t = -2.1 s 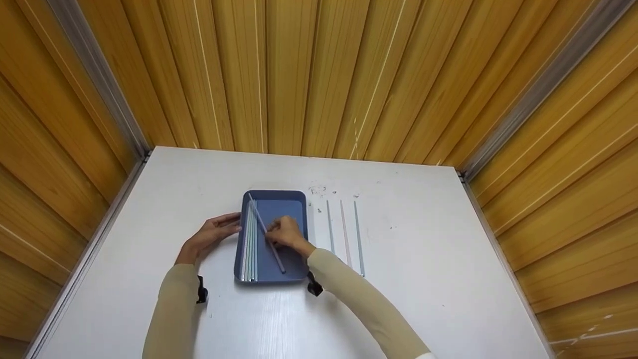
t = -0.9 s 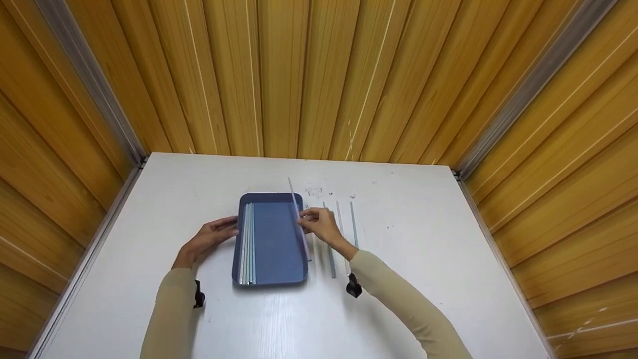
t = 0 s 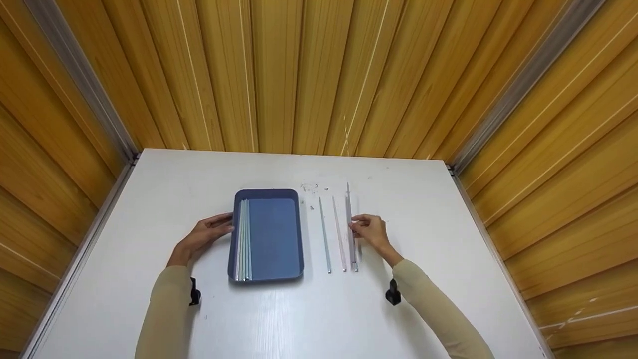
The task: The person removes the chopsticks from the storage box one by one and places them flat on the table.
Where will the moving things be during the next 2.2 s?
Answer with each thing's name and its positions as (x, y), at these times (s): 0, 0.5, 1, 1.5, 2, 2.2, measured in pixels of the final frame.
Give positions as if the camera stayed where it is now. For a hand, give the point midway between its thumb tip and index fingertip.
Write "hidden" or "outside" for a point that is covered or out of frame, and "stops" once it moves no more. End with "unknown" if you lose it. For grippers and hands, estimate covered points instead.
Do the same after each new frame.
purple chopstick: (352, 223) (364, 234) stops
right hand: (356, 226) (370, 236) (369, 238) (370, 235) (352, 214) (338, 207)

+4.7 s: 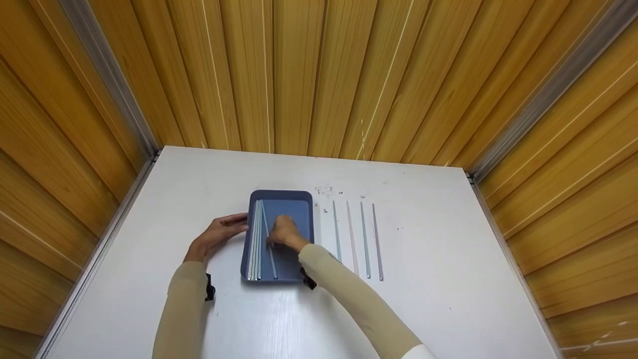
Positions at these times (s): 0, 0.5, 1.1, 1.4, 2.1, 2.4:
light blue chopstick: (269, 239) (270, 239) (271, 238) (271, 238) (279, 230) (284, 227)
right hand: (275, 243) (274, 243) (276, 244) (278, 243) (287, 236) (291, 232)

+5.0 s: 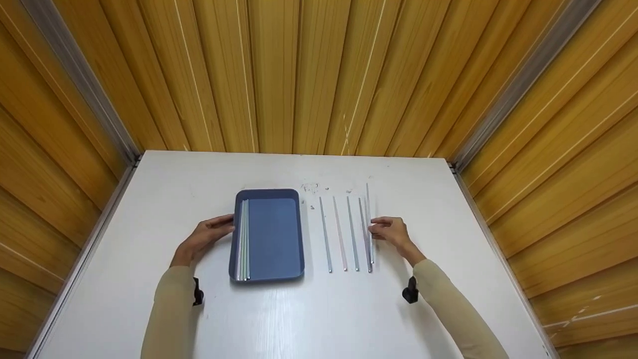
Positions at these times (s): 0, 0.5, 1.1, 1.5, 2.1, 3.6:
right hand: (376, 228) (384, 236) (382, 239) (382, 239) (382, 238) (318, 220)

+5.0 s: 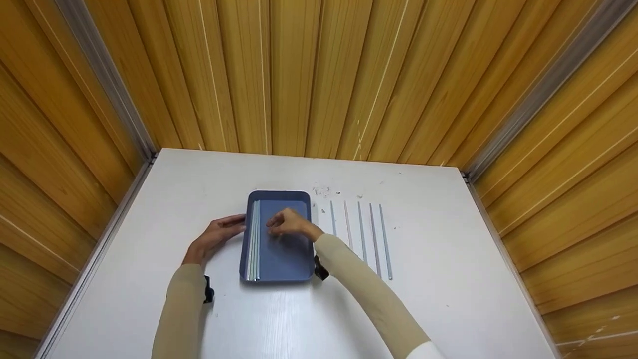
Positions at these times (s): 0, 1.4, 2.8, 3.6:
blue-green chopstick: (258, 239) (259, 240) (276, 231) (285, 224)
right hand: (275, 233) (265, 245) (285, 240) (294, 233)

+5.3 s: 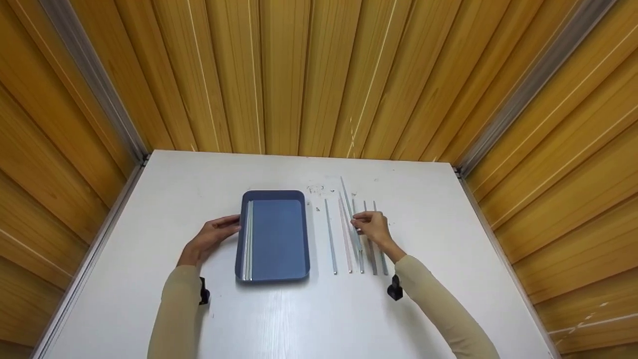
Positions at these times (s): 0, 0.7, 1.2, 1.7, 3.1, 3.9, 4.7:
blue-green chopstick: (352, 216) (377, 222) (392, 229) (394, 235) stops
right hand: (358, 222) (384, 229) (398, 235) (400, 243) (398, 240) (359, 220) (293, 214)

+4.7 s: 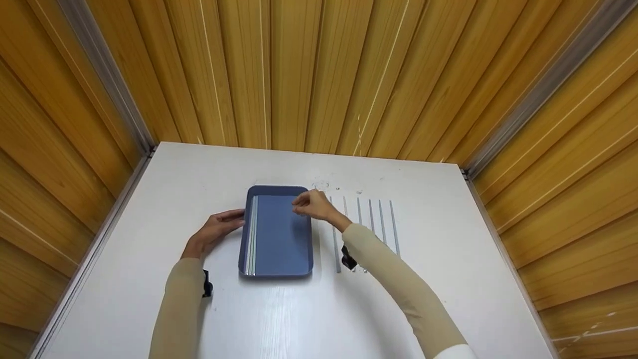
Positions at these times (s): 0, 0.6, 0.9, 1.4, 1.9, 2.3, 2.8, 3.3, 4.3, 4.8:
pale green chopstick: (255, 234) (255, 234) (255, 234) (254, 235) (261, 235) (265, 235) (276, 229) (287, 224) (324, 217) (352, 217)
right hand: (298, 210) (266, 234) (263, 241) (261, 243) (268, 242) (274, 244) (283, 239) (294, 234) (330, 226) (358, 226)

